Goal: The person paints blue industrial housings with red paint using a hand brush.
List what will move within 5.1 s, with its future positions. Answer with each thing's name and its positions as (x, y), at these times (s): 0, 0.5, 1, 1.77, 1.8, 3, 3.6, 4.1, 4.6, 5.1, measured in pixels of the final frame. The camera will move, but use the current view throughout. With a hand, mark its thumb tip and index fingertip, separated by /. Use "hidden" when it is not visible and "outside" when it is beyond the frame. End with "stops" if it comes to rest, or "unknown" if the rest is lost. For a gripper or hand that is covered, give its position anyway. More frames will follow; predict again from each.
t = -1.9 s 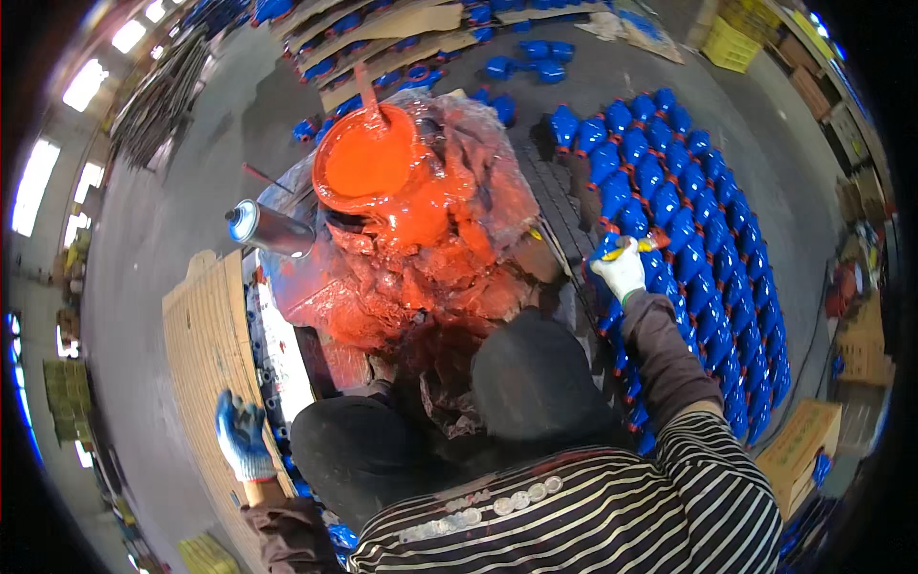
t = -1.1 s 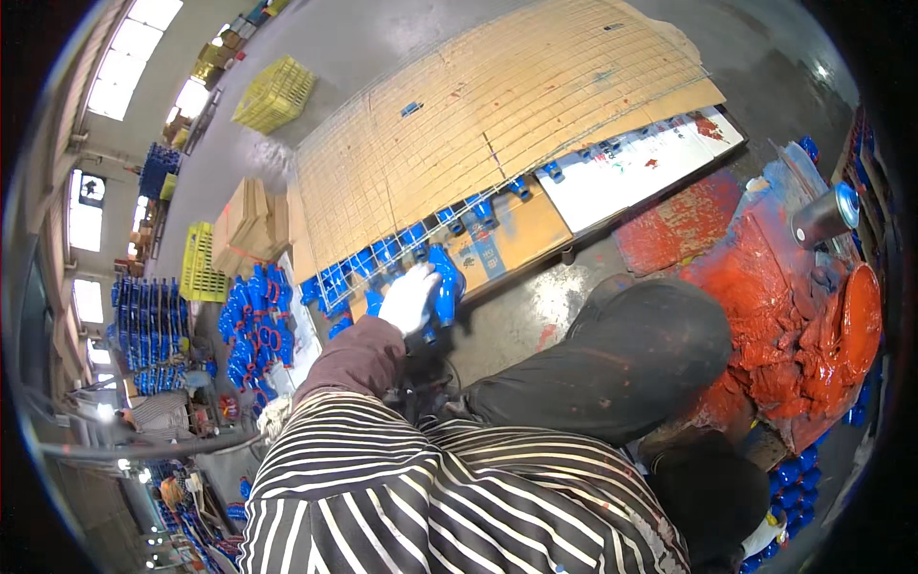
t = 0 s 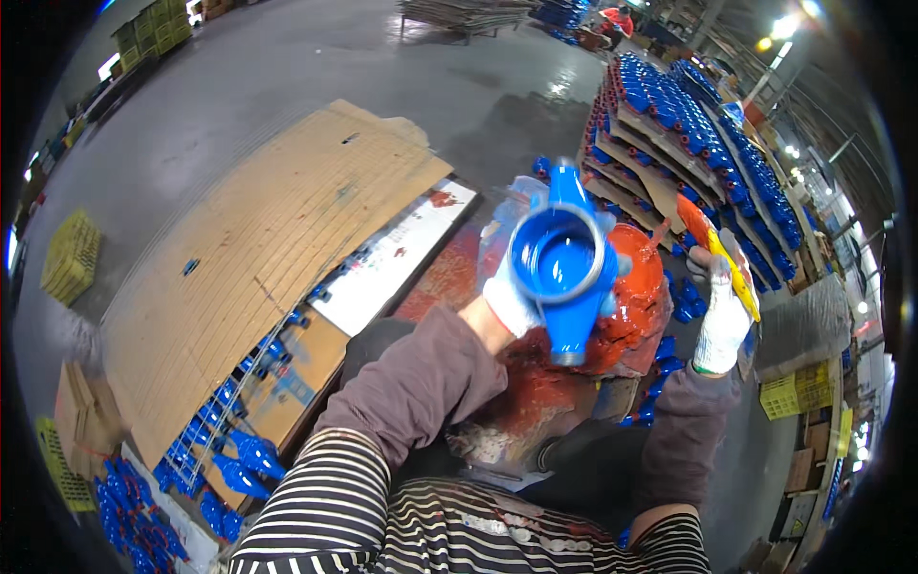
yellow-handled paint brush: (719, 255) (686, 276) (667, 286) (712, 269) (711, 269) (679, 278) (675, 283) (678, 292) (669, 277) (686, 277)
blue metal housing: (564, 265) (572, 256) (552, 252) (606, 313) (607, 317) (560, 285) (580, 315) (579, 319) (565, 322) (573, 304)
left hand: (524, 195)/(600, 213) (550, 239)/(572, 241) (534, 242)/(545, 235) (597, 338)/(604, 279) (597, 342)/(608, 286) (550, 264)/(600, 288) (564, 342)/(582, 292) (582, 331)/(568, 294) (553, 286)/(599, 312) (550, 266)/(586, 279)
right hand: (718, 262)/(722, 241) (682, 281)/(684, 274) (661, 295)/(662, 286) (690, 272)/(694, 261) (684, 271)/(687, 260) (685, 291)/(687, 277) (654, 290)/(653, 292) (666, 295)/(664, 286) (680, 290)/(675, 273) (676, 283)/(676, 270)

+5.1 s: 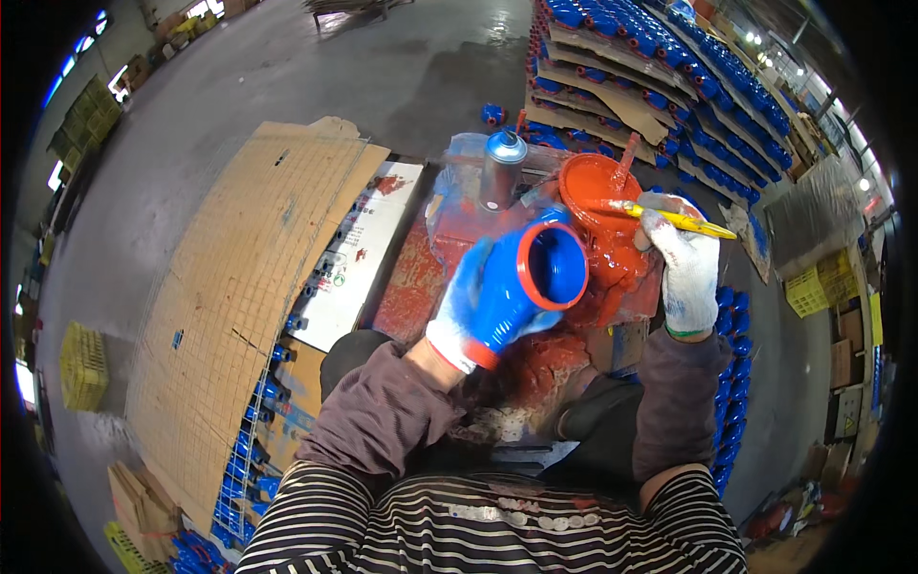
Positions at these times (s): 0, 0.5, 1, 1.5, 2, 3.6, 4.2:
yellow-handled paint brush: (660, 217) (645, 233) (648, 256) (647, 232) (631, 258) (505, 420) hidden
blue metal housing: (519, 284) (544, 303) (544, 307) (522, 313) (530, 315) (444, 308) (451, 362)
left hand: (484, 241)/(538, 241) (550, 335)/(551, 275) (560, 309)/(540, 270) (511, 263)/(581, 283) (488, 272)/(538, 284) (455, 261)/(474, 256) (446, 320)/(472, 319)
right hand: (655, 217)/(652, 200) (621, 243)/(623, 242) (632, 255)/(629, 247) (669, 229)/(658, 211) (648, 255)/(639, 234) (608, 456)/(616, 447) (544, 497)/(538, 501)

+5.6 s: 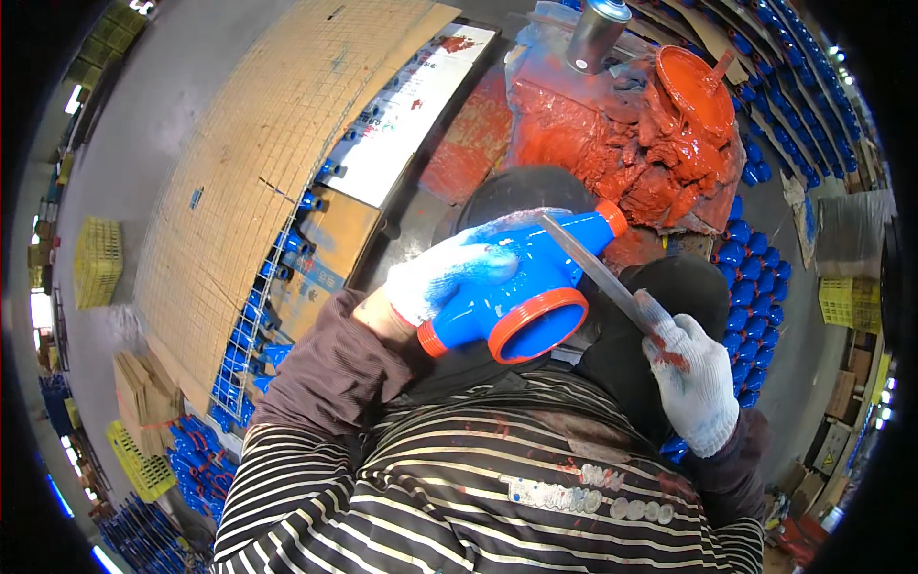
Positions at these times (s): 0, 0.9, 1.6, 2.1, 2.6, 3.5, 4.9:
blue metal housing: (519, 284) (526, 288) (537, 292) (552, 291) (640, 250) outside outside
flat metal file: (602, 278) (604, 260) (596, 271) (581, 235) hidden hidden hidden
blue spray paint can: (597, 34) (597, 34) (597, 34) (597, 34) (597, 34) (612, 21) (589, 23)
left hand: (523, 254)/(563, 225) (536, 261)/(572, 238) (554, 254)/(593, 230) (567, 262)/(603, 228) (630, 246)/(648, 181) outside outside
right hand: (658, 358)/(643, 300) (642, 315)/(625, 258) (635, 327)/(622, 269) (633, 309)/(625, 261) (687, 340)/(684, 345) (594, 34)/(631, 2) (572, 33)/(605, 6)

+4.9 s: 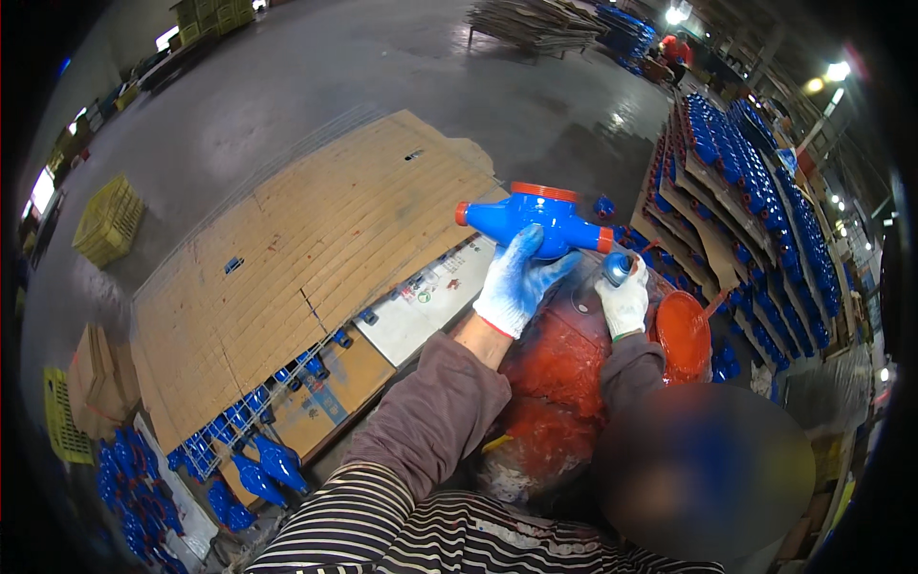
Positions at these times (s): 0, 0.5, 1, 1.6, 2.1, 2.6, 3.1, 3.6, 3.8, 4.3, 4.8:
yellow-handled paint brush: hidden (495, 439) (495, 439) (495, 439) (486, 435) (600, 440) (712, 419) (729, 408) (734, 404) (771, 448) (768, 360)
blue metal housing: (535, 225) (633, 300) (713, 460) hidden hidden hidden hidden hidden hidden hidden hidden
blue metal housing: (280, 464) (280, 464) (280, 464) (280, 464) (280, 464) (280, 464) (280, 464) (291, 453) (300, 421) (532, 361) (643, 359)
left hand: (536, 229)/(543, 217) (608, 305)/(620, 298) (627, 415)/(642, 381) (519, 481)/(499, 469) (470, 444)/(458, 437) (585, 493)/(583, 500) (333, 374)/(318, 368) (294, 439)/(267, 434) (284, 403)/(294, 398) (466, 304)/(535, 314) (676, 379)/(679, 367)
right hand: (602, 278)/(636, 256) (627, 350)/(680, 314) (723, 459)/(733, 453) (642, 452)/(655, 456) (651, 520)/(660, 516) (636, 492)/(642, 470) (684, 440)/(693, 417) unknown

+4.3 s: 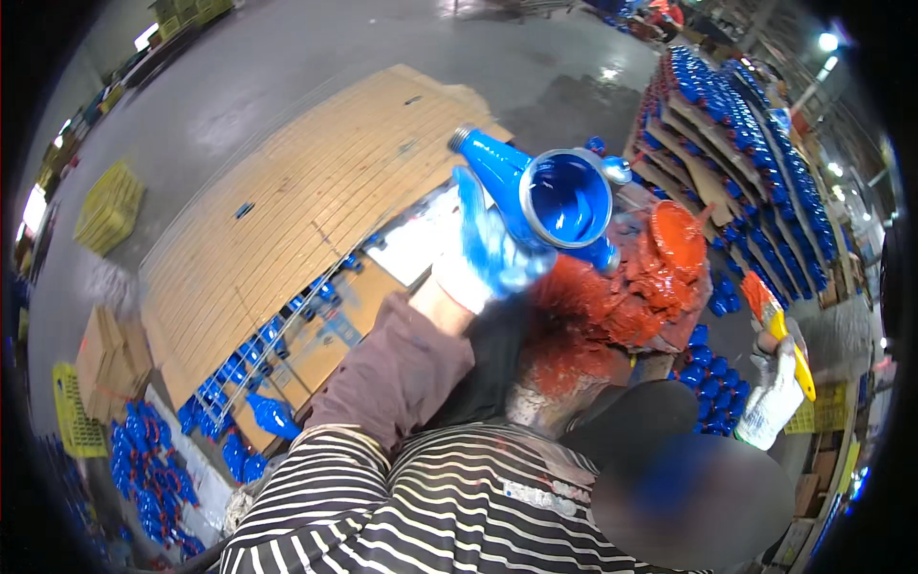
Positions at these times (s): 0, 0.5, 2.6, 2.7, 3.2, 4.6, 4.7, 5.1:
yellow-handled paint brush: (779, 330) (761, 250) (712, 196) (722, 204) (714, 273) (718, 272) (718, 271) (709, 271)
blue metal housing: (539, 201) (640, 224) (584, 143) (591, 145) (608, 191) (638, 236) (639, 240) (630, 246)
left hand: (477, 170)/(537, 177) (672, 238)/(673, 232) (592, 173)/(566, 130) (592, 175)/(570, 135) (570, 166)/(601, 179) (638, 229)/(642, 235) (630, 226)/(643, 238) (602, 220)/(647, 252)
right hand: (790, 339)/(788, 324) (784, 249)/(768, 251) (703, 196)/(703, 184) (726, 203)/(724, 190) (717, 270)/(717, 264) (733, 278)/(735, 262) (738, 277)/(737, 260) (725, 270)/(728, 254)

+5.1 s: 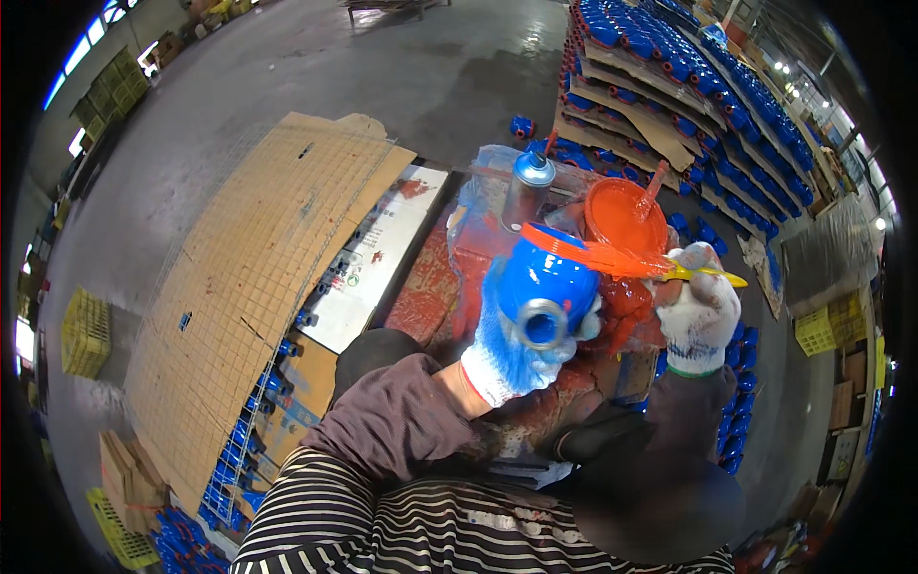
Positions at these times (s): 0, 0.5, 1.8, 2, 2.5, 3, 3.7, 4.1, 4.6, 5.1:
yellow-handled paint brush: (671, 271) (708, 260) (664, 248) (670, 267) (668, 289) (691, 256) (657, 251) (656, 275) (673, 290) (665, 272)
blue metal housing: (546, 284) (551, 289) (557, 299) (553, 302) (549, 308) (547, 319) (547, 303) (551, 325) (545, 351) (536, 340)
left hand: (502, 258)/(579, 275) (572, 335)/(544, 241) (549, 328)/(550, 265) (546, 331)/(553, 269) (558, 331)/(540, 270) (510, 275)/(574, 291) (560, 322)/(542, 268) (552, 353)/(556, 293) (553, 314)/(566, 303) (523, 288)/(562, 296)
right hand: (693, 273)/(693, 247) (703, 257)/(701, 240) (643, 262)/(650, 251) (643, 280)/(648, 268) (655, 291)/(655, 276) (704, 259)/(694, 236) (643, 252)/(638, 246) (633, 277)/(641, 279) (656, 289)/(656, 282) (677, 263)/(680, 234)

